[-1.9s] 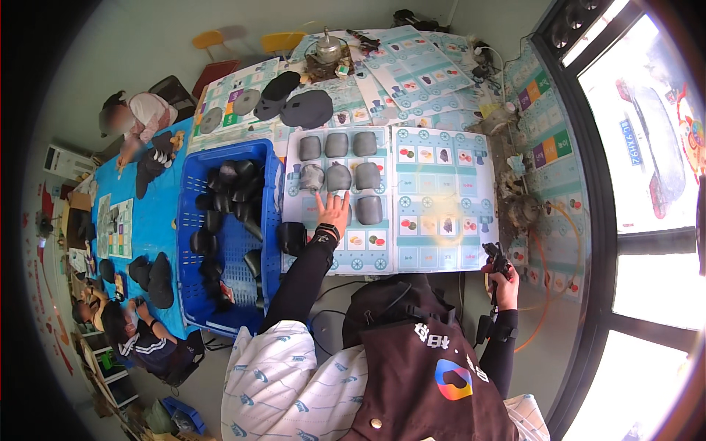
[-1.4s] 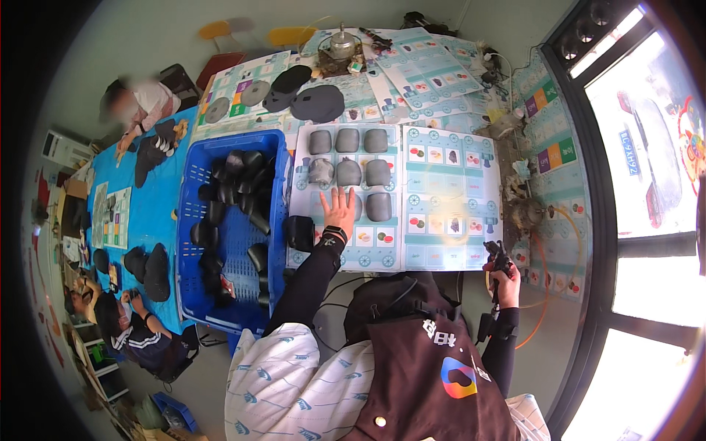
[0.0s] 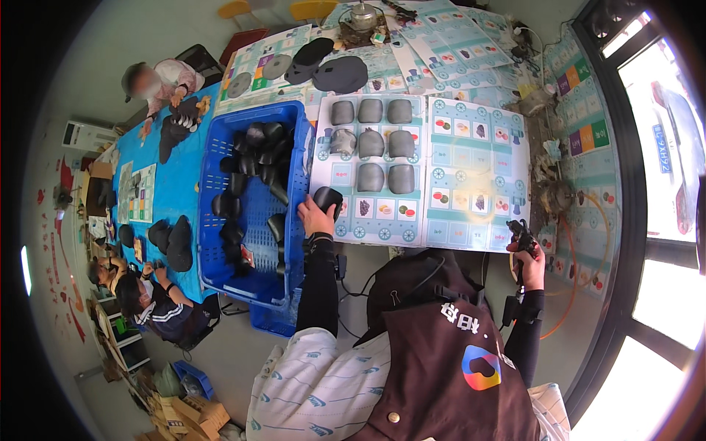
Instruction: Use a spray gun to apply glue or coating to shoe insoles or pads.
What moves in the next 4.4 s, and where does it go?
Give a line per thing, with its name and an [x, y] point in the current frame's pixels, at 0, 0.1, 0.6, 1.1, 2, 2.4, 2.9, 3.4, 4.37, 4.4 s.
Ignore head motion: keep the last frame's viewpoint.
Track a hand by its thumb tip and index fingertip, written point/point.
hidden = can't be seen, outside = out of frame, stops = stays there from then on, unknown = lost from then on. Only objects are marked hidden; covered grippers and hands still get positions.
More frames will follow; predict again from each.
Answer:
black spray gun: [522, 237] [523, 235] [524, 235] [523, 233] [524, 237] [522, 232] [515, 197] [512, 190] stops
curved black shoe pad: [328, 201] [328, 201] [321, 208] [399, 226] [477, 206] [483, 202] stops
left hand: [328, 205]/[315, 200] [323, 204]/[310, 196] [312, 210]/[304, 208] [389, 232]/[393, 233] [463, 212]/[458, 219] [472, 212]/[467, 214] [374, 250]/[366, 250] stops
right hand: [520, 253]/[517, 240] [522, 250]/[519, 236] [524, 252]/[520, 239] [522, 248]/[519, 237] [524, 253]/[521, 242] [521, 247]/[519, 237] [517, 208]/[513, 207] [513, 200]/[510, 202] stops

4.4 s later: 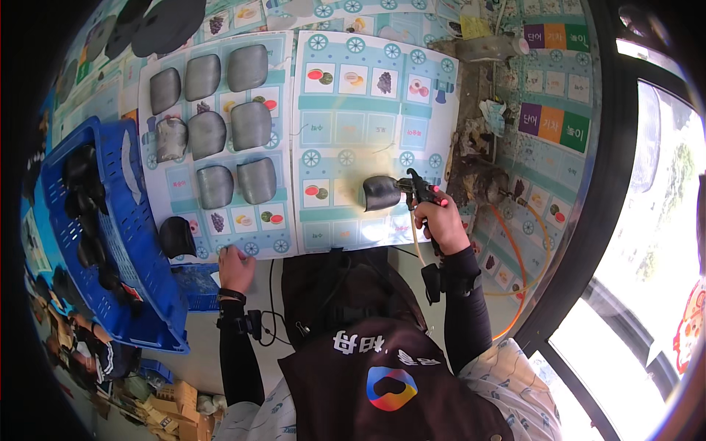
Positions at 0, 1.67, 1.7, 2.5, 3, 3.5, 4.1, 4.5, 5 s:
black spray gun: [420, 190] [420, 210] [421, 208] [412, 213] [407, 216] [405, 218] [411, 212] [417, 220] [418, 205]
left hand: [248, 258]/[239, 258] [235, 236]/[231, 240] [235, 236]/[231, 240] [229, 235]/[223, 234] [230, 218]/[228, 219] [235, 219]/[231, 219] [239, 215]/[231, 216] [238, 215]/[230, 217] [234, 219]/[226, 220]
right hand: [421, 207]/[416, 205] [420, 226]/[417, 222] [418, 225]/[417, 222] [408, 227]/[404, 220] [403, 232]/[400, 219] [403, 236]/[400, 217] [410, 231]/[408, 210] [417, 235]/[414, 229] [415, 222]/[415, 211]

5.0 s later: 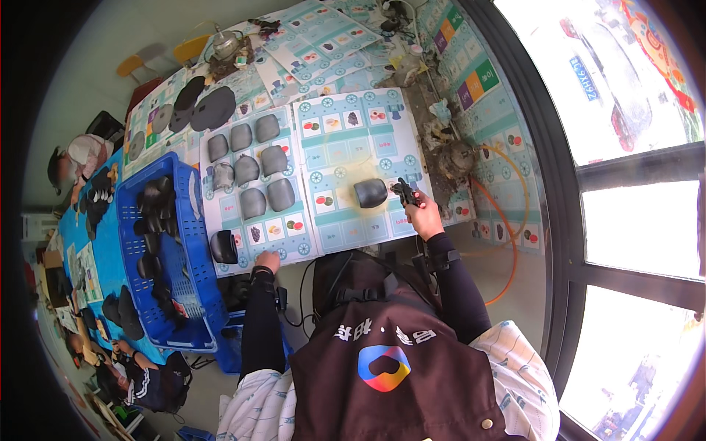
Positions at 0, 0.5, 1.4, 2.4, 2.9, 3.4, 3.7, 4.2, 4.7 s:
black spray gun: [406, 193] [408, 196] [401, 208] [410, 207] [405, 215] [404, 212] [395, 217] [403, 217] [390, 222]
right hand: [407, 206]/[407, 201] [410, 209]/[409, 204] [404, 221]/[402, 215] [411, 222]/[413, 214] [408, 230]/[409, 223] [407, 228]/[408, 218] [399, 233]/[399, 223] [407, 230]/[408, 224] [395, 235]/[396, 225]

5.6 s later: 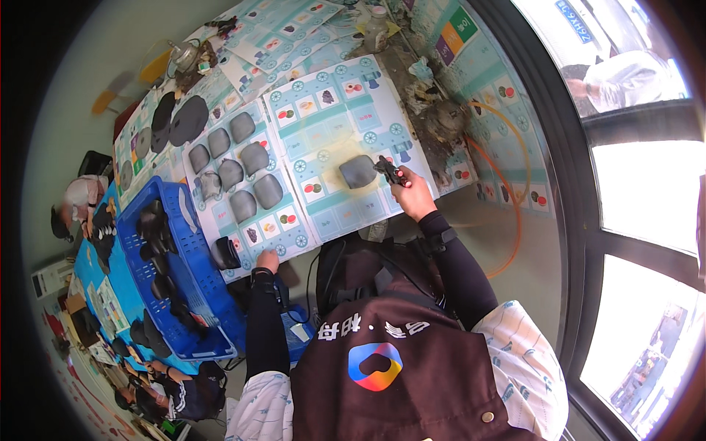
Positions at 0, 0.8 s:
black spray gun: [390, 172] [421, 180]
left hand: [273, 249]/[270, 254] [358, 167]/[306, 172]
right hand: [393, 188]/[393, 179] [419, 194]/[421, 191]

